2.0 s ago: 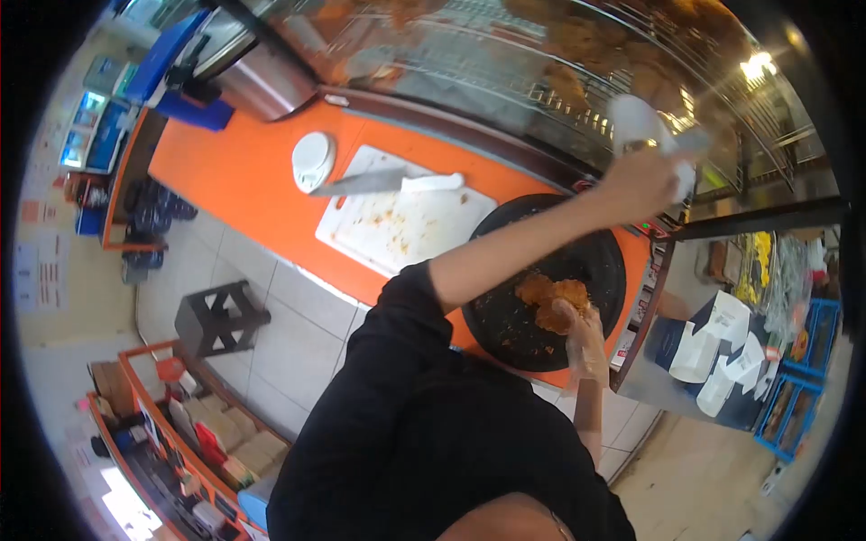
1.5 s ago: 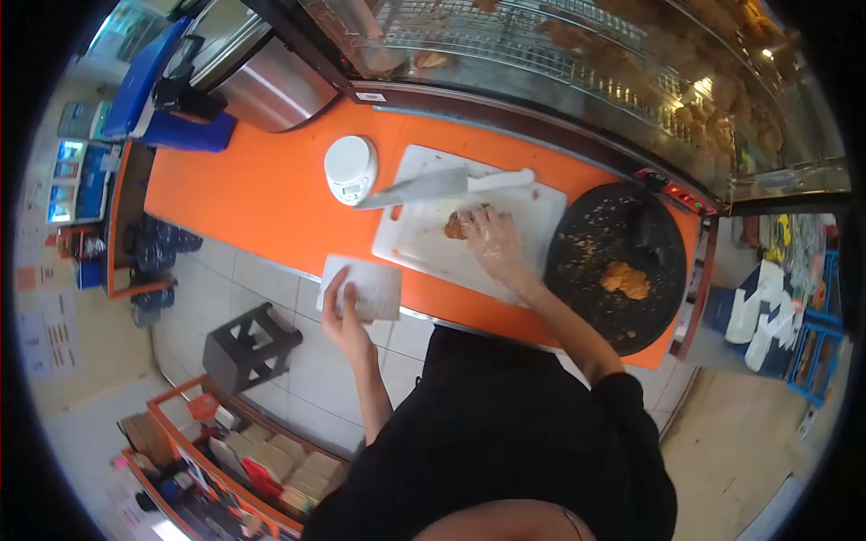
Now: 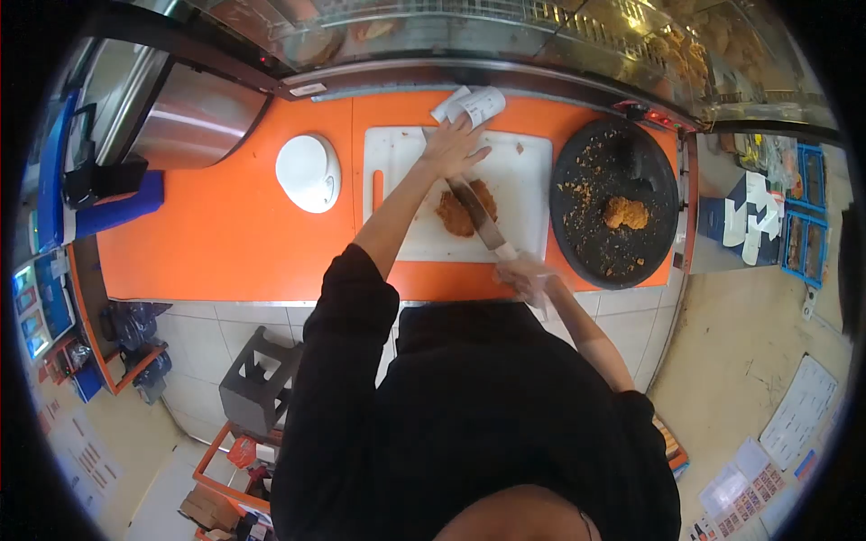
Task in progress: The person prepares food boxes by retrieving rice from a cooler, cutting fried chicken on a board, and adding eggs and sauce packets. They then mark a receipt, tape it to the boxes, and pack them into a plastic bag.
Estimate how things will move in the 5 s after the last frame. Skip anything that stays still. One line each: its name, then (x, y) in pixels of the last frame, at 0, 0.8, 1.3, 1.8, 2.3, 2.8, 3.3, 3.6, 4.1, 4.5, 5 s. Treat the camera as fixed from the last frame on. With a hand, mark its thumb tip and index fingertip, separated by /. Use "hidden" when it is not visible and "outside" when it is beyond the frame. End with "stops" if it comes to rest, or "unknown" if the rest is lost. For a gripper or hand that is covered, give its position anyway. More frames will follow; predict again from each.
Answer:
white paper order receipt: (471, 107) (273, 185) (152, 254) hidden hidden hidden (417, 86) (443, 110) (480, 89) (496, 104) (497, 106)
white-handled knife: (476, 214) (423, 209) (357, 220) (373, 233) (386, 223) (388, 212) (471, 219) (469, 219) (489, 209) (478, 204) (488, 211)
left hand: (486, 145)/(484, 114) (300, 199)/(275, 169) (159, 243)/(146, 233) unknown
right hand: (502, 263)/(506, 273) (458, 282)/(464, 270) (392, 295)/(402, 285) (388, 286)/(395, 279) (408, 282)/(415, 284) (408, 286)/(414, 285) (488, 277)/(493, 281) (499, 255)/(501, 260) (514, 260)/(517, 263) (500, 257)/(504, 264) (508, 254)/(518, 257)

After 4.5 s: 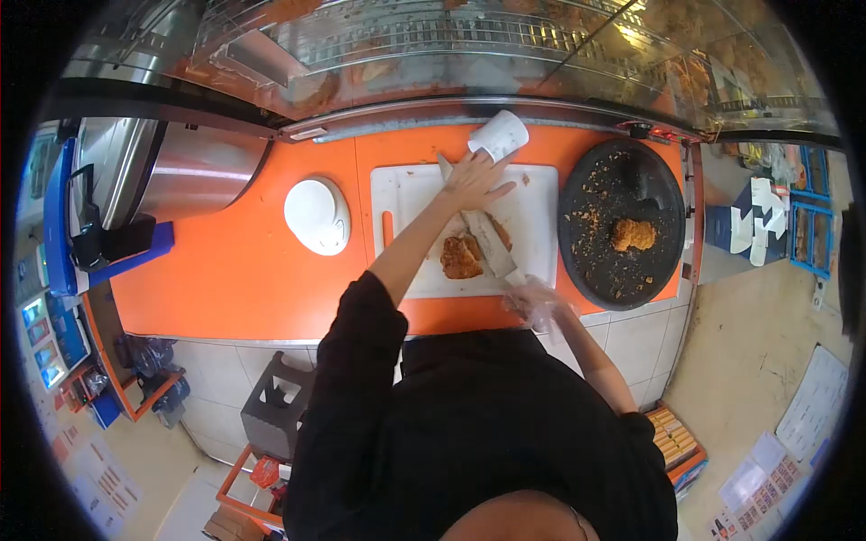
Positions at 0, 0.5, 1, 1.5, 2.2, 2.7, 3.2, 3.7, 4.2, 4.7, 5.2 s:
white paper order receipt: (499, 137) (501, 140) (442, 148) (468, 145) (288, 289) (331, 277) (517, 298) (477, 361) (341, 336) (350, 203) (462, 163)
broad fried chicken piece: (472, 250) (472, 250) (472, 250) (472, 250) (472, 250) (471, 226) (653, 224) (739, 229) stops
long fried chicken piece: (633, 235) (633, 235) (633, 235) (633, 235) (633, 235) (633, 235) (633, 235) (633, 235) (468, 259) (473, 249) (473, 249)
white-handled knife: (487, 239) (498, 242) (470, 262) (469, 254) (431, 208) (437, 201) (437, 201) (437, 201) (437, 201) (443, 223) (476, 263)
left hand: (512, 184)/(515, 148) (520, 187)/(517, 149) (477, 205)/(476, 156) (483, 196)/(485, 157) (308, 290)/(296, 272) (346, 282)/(331, 260) (524, 305)/(507, 284) (485, 362)/(465, 348) (349, 343)/(334, 326) (388, 227)/(381, 196) (483, 202)/(482, 177)
right hand: (511, 292)/(516, 296) (519, 284)/(529, 285) (500, 302)/(505, 306) (486, 303)/(491, 301) (475, 220)/(479, 191) (471, 232)/(472, 207) (757, 235)/(759, 222) (694, 254)/(701, 236) (496, 259)/(468, 246) (504, 226)/(503, 215) (499, 308)/(505, 307)

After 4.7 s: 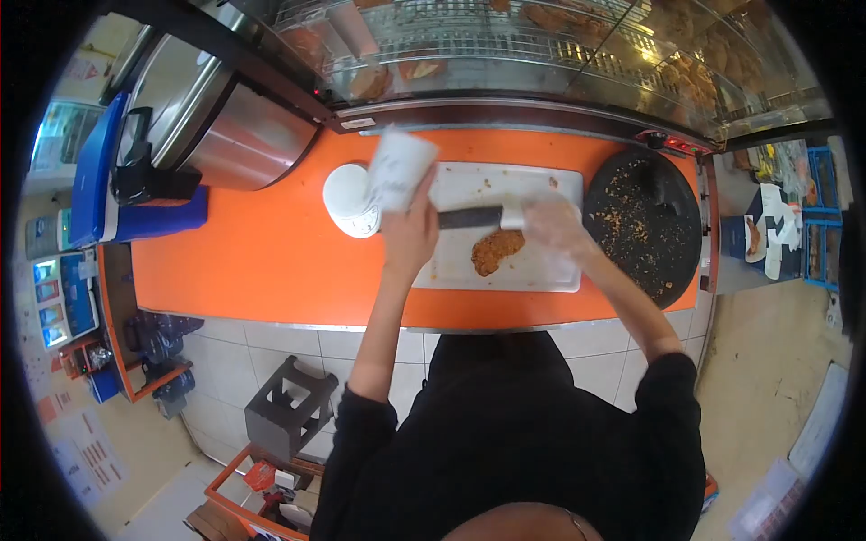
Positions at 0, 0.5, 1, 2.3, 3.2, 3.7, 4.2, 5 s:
white paper order receipt: (401, 169) (497, 160) (522, 144) (473, 153) (464, 139) (344, 269) (364, 286) (738, 280)
long fried chicken piece: (497, 250) (497, 250) (497, 250) (497, 250) (497, 250) (497, 250) (488, 243) (783, 294)
white-handled knife: (476, 218) (504, 261) (518, 251) (490, 259) (495, 248) (468, 203) (476, 202) (476, 202)
left hand: (432, 196)/(430, 164) (515, 196)/(514, 174) (535, 189)/(541, 159) (501, 195)/(500, 157) (491, 169)/(485, 141) (352, 267)/(344, 256) (368, 285)/(357, 273) (739, 284)/(741, 268)
right hand: (534, 219)/(533, 210) (526, 302)/(530, 304) (546, 296)/(550, 301) (520, 297)/(525, 296) (527, 291)/(537, 287) (520, 192)/(515, 174) (466, 263)/(467, 243) (788, 293)/(785, 284)

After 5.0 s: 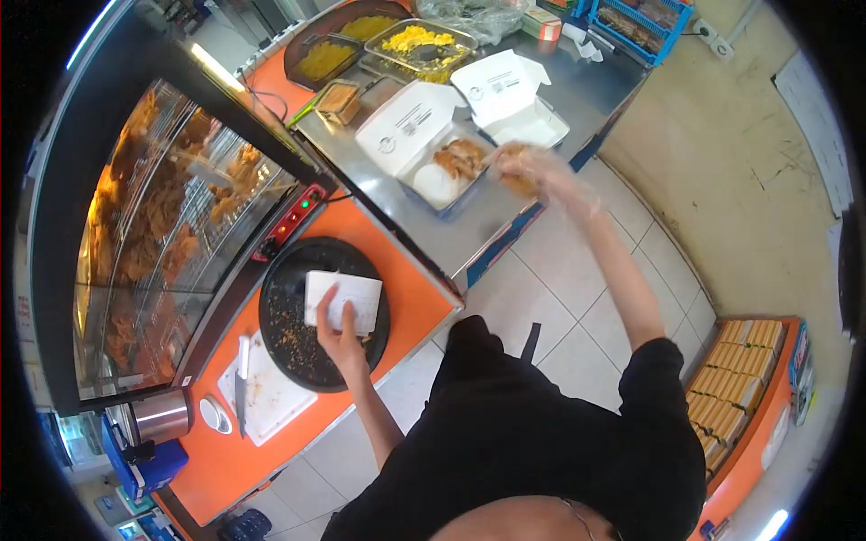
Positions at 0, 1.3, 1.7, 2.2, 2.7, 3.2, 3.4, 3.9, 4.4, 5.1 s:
white paper order receipt: (342, 300) (515, 44) (529, 20) (521, 19) (513, 18) (514, 8) (513, 6) (511, 8) (462, 78) (474, 117)
long printed receipt: hidden (516, 43) (533, 3) (526, 4) outside outside outside outside hidden hidden
long fried chicken piece: (516, 170) hidden (536, 120) stops
left hand: (348, 303)/(335, 288) (532, 53)/(481, 27) (551, 23)/(510, 9) (556, 23)/(516, 5) (508, 18)/(480, 10) (535, 21)/outside (528, 14)/(477, 0) outside/(476, 7) (450, 74)/(417, 80) (482, 116)/(466, 118)
right hand: (502, 169)/(496, 163) (501, 16)/(494, 27) outside outside outside outside outside outside outside outside

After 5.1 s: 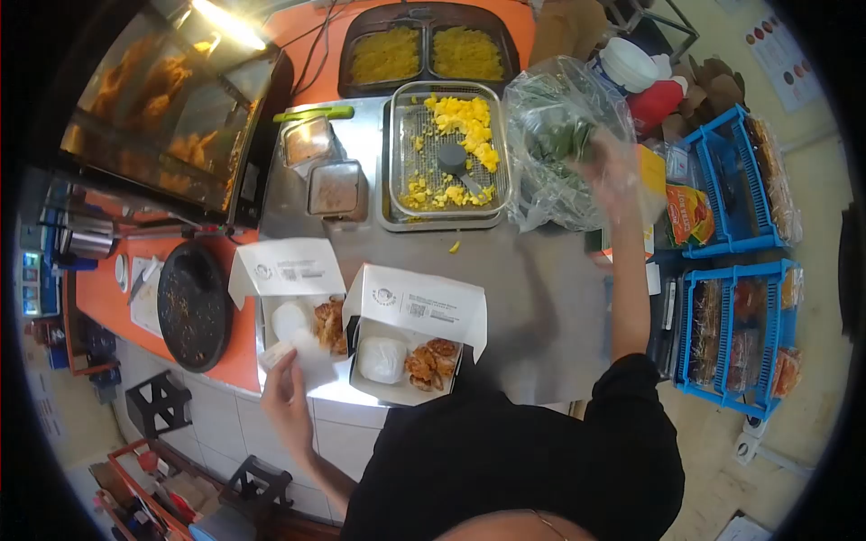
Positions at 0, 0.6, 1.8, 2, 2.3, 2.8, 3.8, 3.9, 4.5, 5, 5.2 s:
white paper order receipt: (298, 360) (277, 428) (170, 300) (313, 120) (360, 163) (373, 163) stops
clear packet of green sauce: (579, 146) (386, 365) stops
clear packet of green sauce: hidden (288, 410) (292, 347) stops
dark serving scoop: (452, 158) (452, 158) (435, 150) (456, 151) (456, 144) (463, 152) (463, 194) (465, 250) (430, 325) (479, 107) (464, 120)
portion of scrambled egg: hidden hidden hidden hidden hidden hidden (460, 198) (462, 256) (408, 341) stops
left hand: (301, 369)/(294, 352) (268, 425)/(273, 421) (224, 319)/(195, 297) (350, 190)/(331, 159) (417, 219)/(392, 187) (416, 217)/(391, 192) (419, 214)/(392, 187) stops
right hand: (588, 145)/(578, 128) (395, 393)/(376, 381) (414, 195)/(416, 176) (451, 174)/(455, 155) (453, 161)/(454, 138) (454, 169)/(462, 147) (462, 201)/(465, 224) (449, 260)/(450, 276) (419, 366)/(436, 324) (454, 119)/(467, 104) (455, 128)/(461, 126)

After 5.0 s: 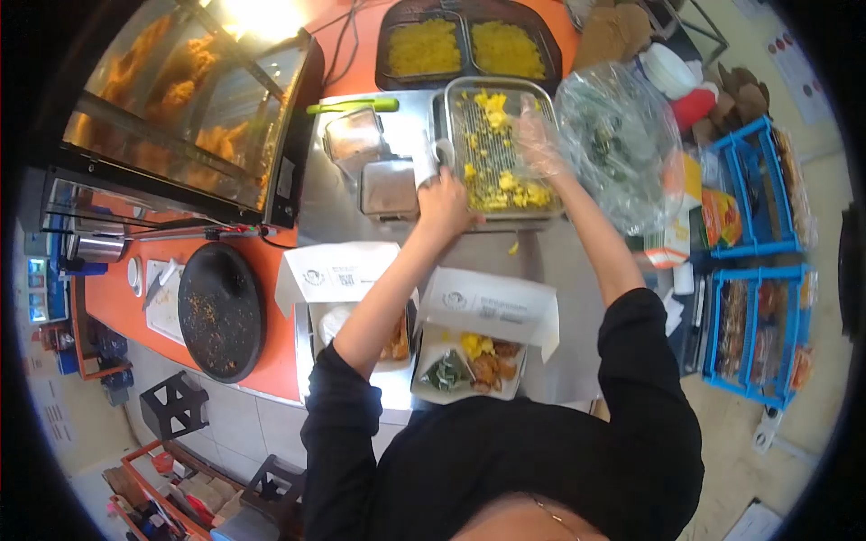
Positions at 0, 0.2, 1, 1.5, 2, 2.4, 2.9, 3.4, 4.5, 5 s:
white paper order receipt: (430, 160) (430, 161) (434, 160) (288, 245) (268, 427) (272, 440) (265, 417) (280, 333) (673, 317) (628, 315)
dark serving scoop: (526, 105) (507, 116) (502, 167) (506, 163) (508, 173) (391, 347) (342, 342) (382, 290) (690, 228) hidden
portion of scrambled egg: hidden hidden (501, 159) (507, 153) (468, 213) (423, 284) (388, 304) (363, 318) stops
left hand: (482, 220)/(452, 186) (484, 218)/(451, 184) (483, 215)/(450, 182) (345, 282)/(311, 248) (275, 432)/(259, 421) (272, 441)/(254, 433) (258, 418)/(243, 408) (330, 340)/(293, 327) (667, 334)/(673, 305) (627, 338)/(620, 315)
right hand: (516, 118)/(525, 104) (510, 127)/(515, 125) (495, 173)/(508, 177) (506, 154)/(507, 166) (516, 160)/(523, 171) (417, 321)/(428, 322) (367, 349)/(366, 308) (448, 267)/(440, 274) (811, 229)/(811, 233) (810, 255)/(811, 237)

